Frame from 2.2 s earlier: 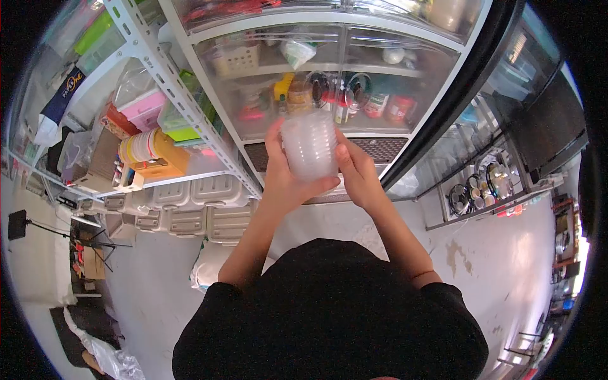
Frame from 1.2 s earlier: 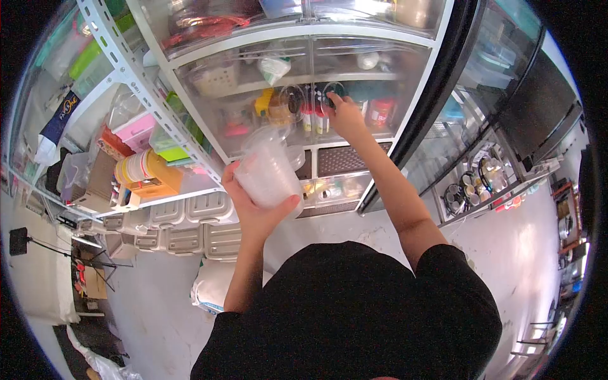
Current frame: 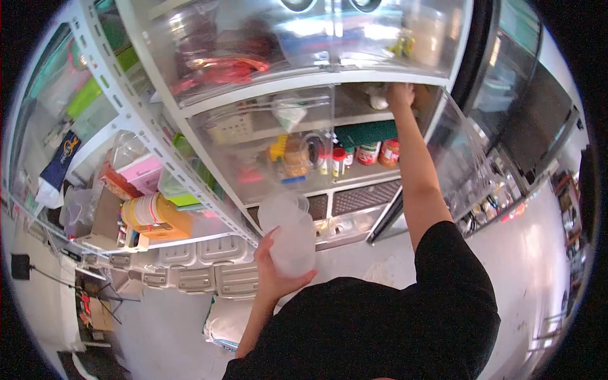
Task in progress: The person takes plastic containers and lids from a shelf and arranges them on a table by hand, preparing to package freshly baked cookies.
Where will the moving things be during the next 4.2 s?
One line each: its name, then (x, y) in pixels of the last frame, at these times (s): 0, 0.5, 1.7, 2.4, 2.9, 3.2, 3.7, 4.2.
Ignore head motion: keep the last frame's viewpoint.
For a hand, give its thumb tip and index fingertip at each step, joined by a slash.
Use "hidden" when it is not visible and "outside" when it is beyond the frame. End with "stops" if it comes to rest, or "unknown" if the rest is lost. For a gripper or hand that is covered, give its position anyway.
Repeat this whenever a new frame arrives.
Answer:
stack of clear lidded plastic containers: (290, 239) (284, 237) outside outside hidden hidden hidden hidden
small clear cup with hinged lid: (403, 107) (407, 112) (350, 174) outside hidden hidden hidden hidden
left hand: (314, 271)/(272, 239) (305, 268)/(268, 236) (345, 364)/outside unknown
right hand: (384, 91)/(396, 72) (401, 123)/(407, 121) (366, 175)/(361, 172) outside unknown

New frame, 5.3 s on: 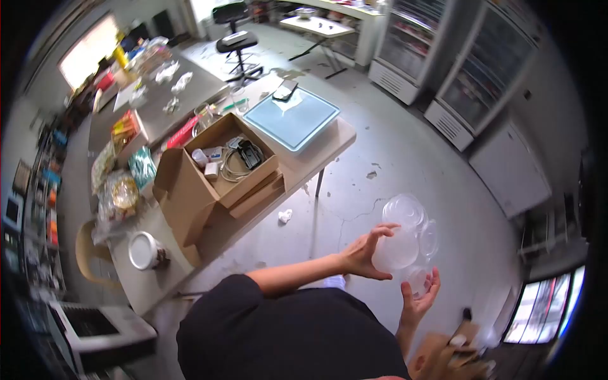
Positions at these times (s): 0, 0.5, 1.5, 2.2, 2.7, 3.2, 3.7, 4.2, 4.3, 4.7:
stack of clear lidded plastic containers: (397, 241) (362, 92) (325, 32) (249, 20) (199, 31) (160, 43) (159, 45) (167, 41) (167, 41) (171, 46)
small clear cup with hinged lid: (417, 279) (402, 100) (346, 33) (272, 24) (210, 23) (164, 42) (136, 71) (131, 79) stops
left hand: (388, 276)/(391, 234) (380, 114)/(357, 89) (338, 40)/(324, 30) (261, 22)/(247, 18) (208, 31)/(199, 29) (168, 42)/(161, 41) (163, 45)/(160, 42) (169, 43)/(169, 36) (170, 43)/(170, 36) (173, 48)/(174, 42)
right hand: (404, 283)/(435, 269) (399, 106)/(403, 88) (348, 34)/(341, 28) (272, 24)/(268, 22) (212, 22)/(206, 21) (166, 38)/(161, 40) (137, 69)/(132, 70) (141, 69)/(140, 73) (149, 64)/(150, 67) (154, 65)/(156, 67)

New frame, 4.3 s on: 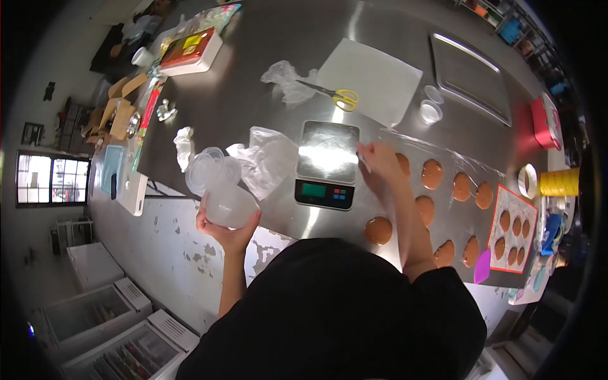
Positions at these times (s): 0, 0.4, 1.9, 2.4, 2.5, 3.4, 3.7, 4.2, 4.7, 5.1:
stack of clear lidded plastic containers: (225, 197) (186, 174) (245, 276) (266, 334) (263, 334) (257, 208) (267, 178) (244, 162) (223, 201) (216, 198)
digital kitchen scale: (328, 164) (325, 163) (310, 341) (305, 344) (306, 338) hidden hidden hidden hidden hidden
left hand: (257, 212)/(205, 208) (210, 188)/(169, 182) (251, 290)/(226, 267) (263, 338)/(253, 326) (262, 336)/(247, 329) (260, 236)/(239, 202) (268, 212)/(248, 171) (266, 190)/(224, 163) (254, 217)/(208, 208) (246, 214)/(201, 209)
right hand: (360, 147)/(368, 152) (354, 160)/(354, 166) (315, 362)/(315, 362) (306, 363)/(303, 362) (310, 356)/(307, 355) (374, 222)/(379, 221) (350, 219)/(353, 217) (338, 275)/(340, 276) (333, 106)/(331, 97) (324, 98)/(328, 93)

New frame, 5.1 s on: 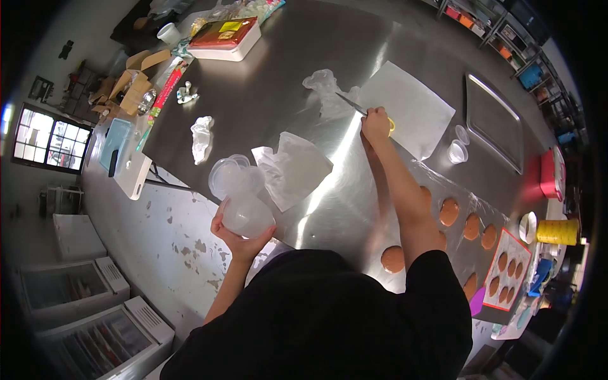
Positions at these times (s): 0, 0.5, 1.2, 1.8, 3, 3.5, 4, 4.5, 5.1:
stack of clear lidded plastic containers: (244, 205) (210, 161) (174, 143) (164, 147) (200, 172) (202, 182) (205, 192) (203, 202) (329, 279)
yellow-handled scissors: (367, 113) (352, 96) (218, 113) stops
clear plastic glove: (330, 94) (328, 93) (221, 96) stops
crumpled white paper towel: (293, 169) (293, 169) (293, 169) (277, 158) (239, 141) stops
white parchment sheet: (409, 108) (409, 108) (409, 108) (409, 108) (347, 104) (327, 157) (317, 161) (284, 191) (346, 345)
left hand: (274, 228)/(226, 215) (231, 185)/(191, 163) (192, 160)/(158, 146) (181, 159)/(149, 150) (224, 195)/(182, 175) (229, 205)/(183, 187) (229, 214)/(182, 194) (223, 226)/(179, 198) (313, 301)/(319, 258)
right hand: (362, 118)/(367, 114) (347, 104)/(354, 101) (218, 115)/(222, 104) (248, 162)/(265, 144) (310, 127)/(317, 126) (371, 149)/(371, 143) (301, 200)/(309, 149) (277, 211)/(264, 191) (329, 359)/(337, 352)

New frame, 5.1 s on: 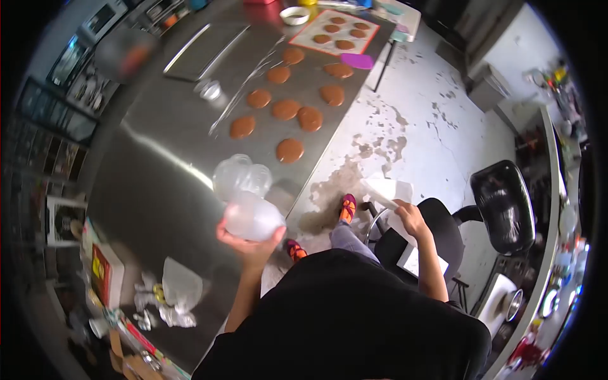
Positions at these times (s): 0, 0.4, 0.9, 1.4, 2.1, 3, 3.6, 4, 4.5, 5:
stack of clear lidded plastic containers: (251, 209) (398, 102) (436, 51) (452, 23) (481, 24) (491, 22) (490, 23) (490, 23) (476, 11) (461, 4)
white parchment sheet: (388, 193) (439, 156) (460, 84) (477, 64) (500, 51) (498, 53) (489, 53) hidden hidden hidden
left hand: (281, 226)/(225, 216) (413, 136)/(386, 95) (443, 71)/(429, 41) (456, 34)/(447, 17) (484, 32)/(478, 19) (492, 27)/(488, 18) (491, 27)/(487, 18) (492, 28)/(487, 19) (481, 18)/(475, 8) (464, 9)/(461, 2)
right hand: (396, 211)/(391, 203) (438, 156)/(444, 166) (462, 91)/(468, 95) (488, 78)/(487, 77) (506, 57)/(507, 58) (501, 62)/(501, 62) (490, 62)/(490, 63) (491, 75)/(491, 76) (478, 26)/(474, 24) (466, 8)/(461, 1)

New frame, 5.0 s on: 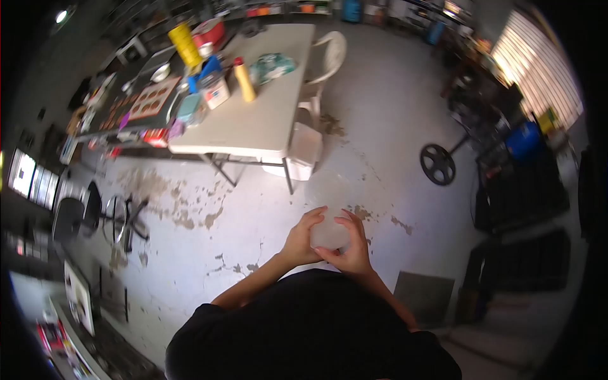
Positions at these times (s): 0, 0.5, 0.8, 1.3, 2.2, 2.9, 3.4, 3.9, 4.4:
stack of clear lidded plastic containers: (330, 226) (263, 188) (201, 207) (122, 181) (80, 157) (84, 124) (84, 114) (91, 106) (94, 99)
small clear cup with hinged lid: hidden (127, 86) (127, 86) (127, 86) (127, 86) (127, 86) (127, 86) (119, 90) (105, 92)
left hand: (335, 251)/(322, 216) (288, 210)/(249, 188) (231, 214)/(190, 210) (135, 194)/(114, 177) (90, 159)/(78, 161) (85, 130)/(80, 124) (85, 120)/(81, 115) (91, 111)/(88, 107) (94, 104)/(92, 100)
right hand: (321, 248)/(338, 220) (275, 214)/(265, 180) (217, 224)/(199, 191) (127, 193)/(121, 173) (83, 157)/(78, 149) (80, 131)/(86, 123) (89, 115)/(92, 108) (116, 93)/(118, 92) (102, 96)/(106, 92)

